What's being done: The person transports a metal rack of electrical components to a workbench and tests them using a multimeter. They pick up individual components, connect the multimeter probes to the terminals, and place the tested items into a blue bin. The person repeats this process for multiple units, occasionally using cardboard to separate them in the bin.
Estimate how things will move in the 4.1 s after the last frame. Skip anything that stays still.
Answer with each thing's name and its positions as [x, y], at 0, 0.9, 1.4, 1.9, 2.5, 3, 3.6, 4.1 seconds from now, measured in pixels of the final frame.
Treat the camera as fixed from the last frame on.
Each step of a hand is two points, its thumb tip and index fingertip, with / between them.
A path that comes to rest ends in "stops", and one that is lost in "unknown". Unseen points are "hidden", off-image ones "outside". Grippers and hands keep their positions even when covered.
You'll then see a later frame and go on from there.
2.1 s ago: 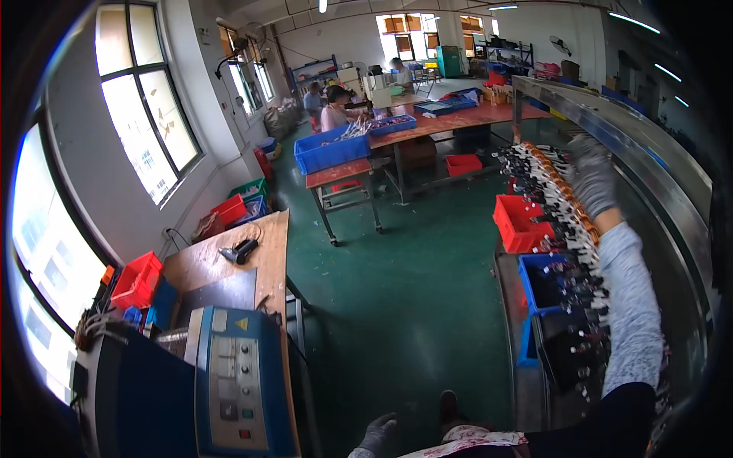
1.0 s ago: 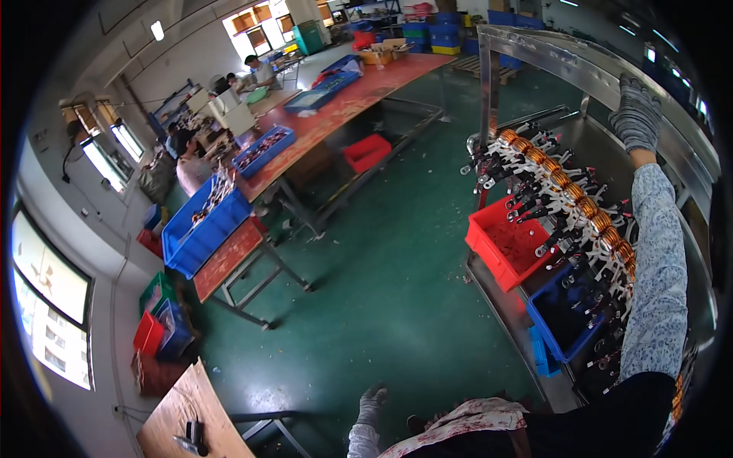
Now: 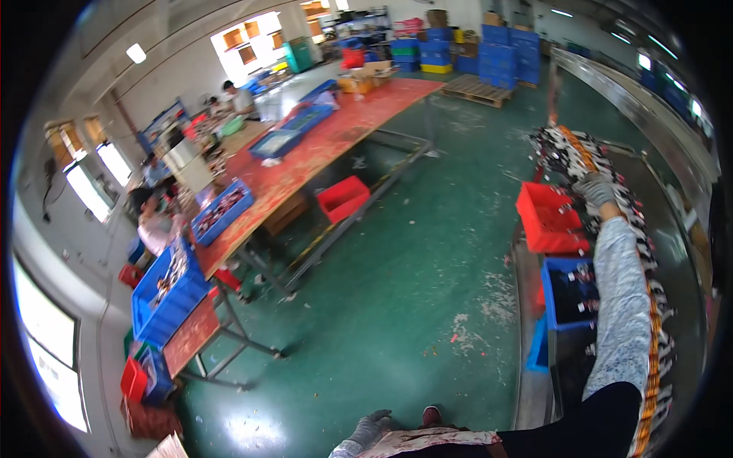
stainless steel shelf cart: [636, 252] [651, 285] [656, 293] [639, 273] [635, 227] [633, 220] [635, 225] [657, 255]
bunch of copper coils with white leads: hidden [620, 353] [592, 319] [567, 241] [583, 189] [583, 168] [602, 170] [632, 195]
bunch of copper coils with white leads: hidden [627, 263] [609, 244] [584, 207] [594, 167] [601, 152] hidden hidden
left hand: [390, 418]/[392, 412] [427, 320]/[433, 318] [490, 383]/[516, 362] [507, 333]/[515, 309] [451, 298]/[454, 289] [419, 304]/[420, 302] [402, 246]/[403, 245] [446, 71]/[460, 72]

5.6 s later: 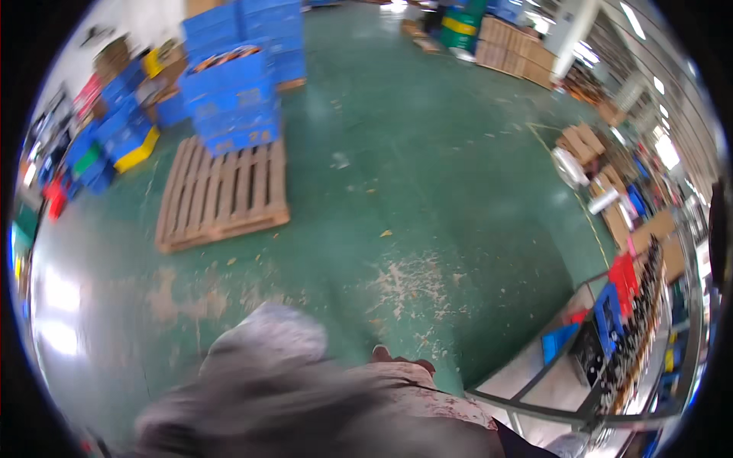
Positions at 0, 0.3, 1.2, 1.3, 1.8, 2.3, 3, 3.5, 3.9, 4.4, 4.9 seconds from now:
stainless steel shelf cart: [630, 355] [625, 371] [576, 333] [575, 340] [585, 318] [573, 331] [566, 331] [558, 318] [536, 298] [525, 292] [523, 282]
bunch of copper coils with white leads: hidden [605, 395] [547, 258] [546, 248] [554, 203] [541, 215] [529, 223] [511, 231] [474, 194] [453, 191] [433, 169]
bunch of copper coils with white leads: hidden hidden [574, 249] [574, 244] [588, 209] [574, 219] [564, 218] [547, 218] [512, 182] [492, 178] [476, 160]
left hand: outside [149, 261]/[138, 265] [510, 203]/[515, 212] [515, 207]/[514, 212] [501, 154]/[498, 154] [486, 147]/[493, 156] [464, 179]/[472, 190] [441, 200]/[450, 203] [350, 277]/[355, 273] [269, 334]/[271, 331] [263, 345]/[265, 348]
right hand: [604, 369]/[610, 373] [589, 395]/[594, 401] [472, 280]/[498, 278] [498, 337]/[528, 340] outside outside outside outside outside outside outside

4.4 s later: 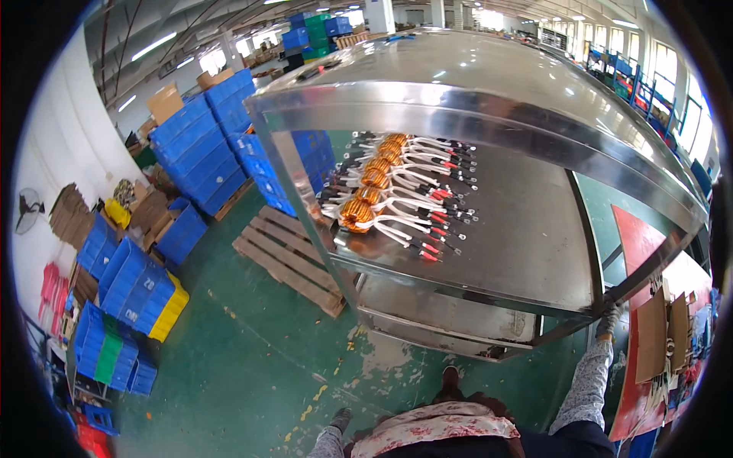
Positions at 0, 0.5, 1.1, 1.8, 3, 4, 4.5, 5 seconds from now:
stainless steel shelf cart: [475, 206] [463, 200] [440, 210] [468, 204] [540, 223] [571, 283] [582, 340] [540, 418]
bunch of copper coils with white leads: [366, 197] [341, 195] [302, 193] [350, 186] hidden hidden hidden outside
bunch of copper coils with white leads: [383, 164] [361, 163] [332, 160] [379, 151] hidden hidden hidden [529, 414]
left hand: [349, 412]/[347, 409] [353, 421]/[356, 423] outside outside outside/[308, 457] [271, 451]/[271, 449] [269, 437]/[274, 433] [251, 405]/[253, 408]
right hand: [609, 297]/[611, 296] [590, 302]/[591, 304] [540, 308]/[544, 308] [422, 355]/[428, 344] [455, 211]/[463, 201] [619, 305]/[616, 291] [613, 449]/[614, 434] outside

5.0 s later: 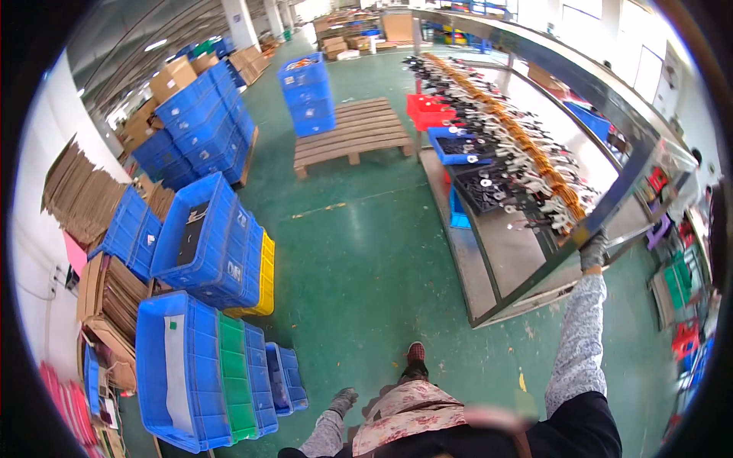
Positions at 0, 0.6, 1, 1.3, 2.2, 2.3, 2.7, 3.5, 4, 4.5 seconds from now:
stainless steel shelf cart: [538, 155] [556, 189] [584, 223] [591, 246] [600, 245] [606, 244] [595, 208] [596, 204] [611, 222] [624, 232]
bunch of copper coils with white leads: [564, 200] [571, 241] [599, 311] [596, 349] [588, 351] [593, 352] [598, 340] [597, 351] [599, 349] [604, 340]
bunch of copper coils with white leads: [533, 158] [542, 186] [575, 234] [578, 266] [576, 258] [585, 258] [588, 242] [587, 247] [595, 247] [603, 245]
left hand: [354, 388]/[356, 392] [279, 360]/[275, 356] [236, 368]/[223, 361] [244, 356]/[234, 348] [306, 277]/[290, 248] [315, 266]/[300, 237] [333, 219]/[324, 203] [392, 184]/[395, 175] [479, 283]/[486, 288] [507, 297]/[507, 310]
right hand: [599, 222]/[588, 219] [602, 278]/[589, 275] [622, 377]/[616, 367] [610, 418]/[603, 405] [586, 454]/[595, 442] outside/[602, 454] [629, 410]/[625, 438] [613, 411]/[601, 425] [610, 412]/[601, 424] [571, 388]/[575, 381]

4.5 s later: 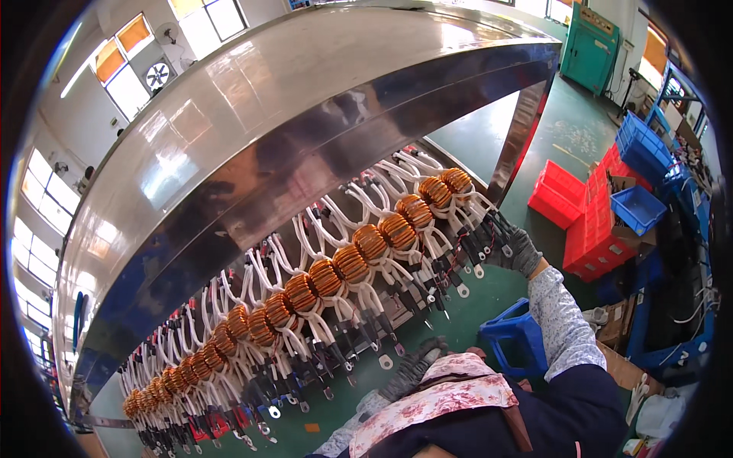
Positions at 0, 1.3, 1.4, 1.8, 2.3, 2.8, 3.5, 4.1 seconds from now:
bunch of copper coils with white leads: [425, 204] [447, 195] [445, 187] [475, 212] [544, 325] [568, 456] outside outside
left hand: [435, 353]/[442, 342] [481, 318]/[487, 315] [459, 305]/[467, 302] [418, 284]/[424, 267] [447, 274]/[467, 272] [567, 424]/[571, 420] outside outside
right hand: [498, 228]/[482, 224] [476, 238]/[465, 221] [490, 221]/[472, 201] [533, 267]/[525, 255] [562, 404]/[572, 355] outside outside outside

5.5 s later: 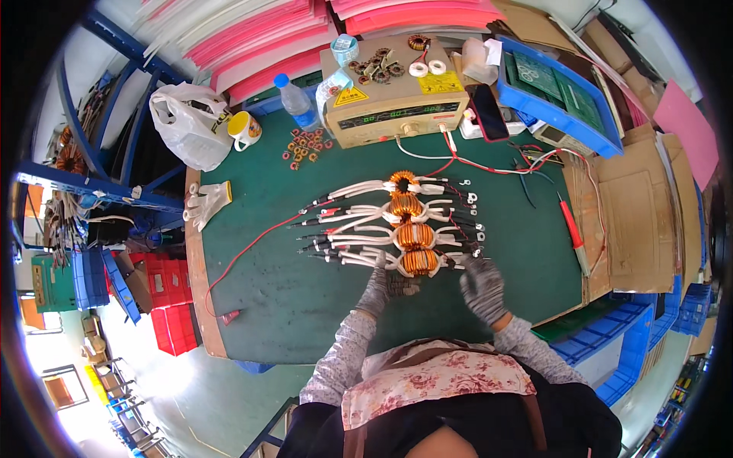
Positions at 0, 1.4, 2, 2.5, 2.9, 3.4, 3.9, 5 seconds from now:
bunch of copper coils with white leads: outside outside outside outside outside outside [288, 431] [395, 314]
left hand: [381, 251]/[408, 262] outside outside outside outside outside [277, 451]/[280, 441] [340, 342]/[365, 342]
right hand: [468, 278]/[466, 260] outside outside outside outside outside outside/[329, 456] [468, 321]/[472, 307]

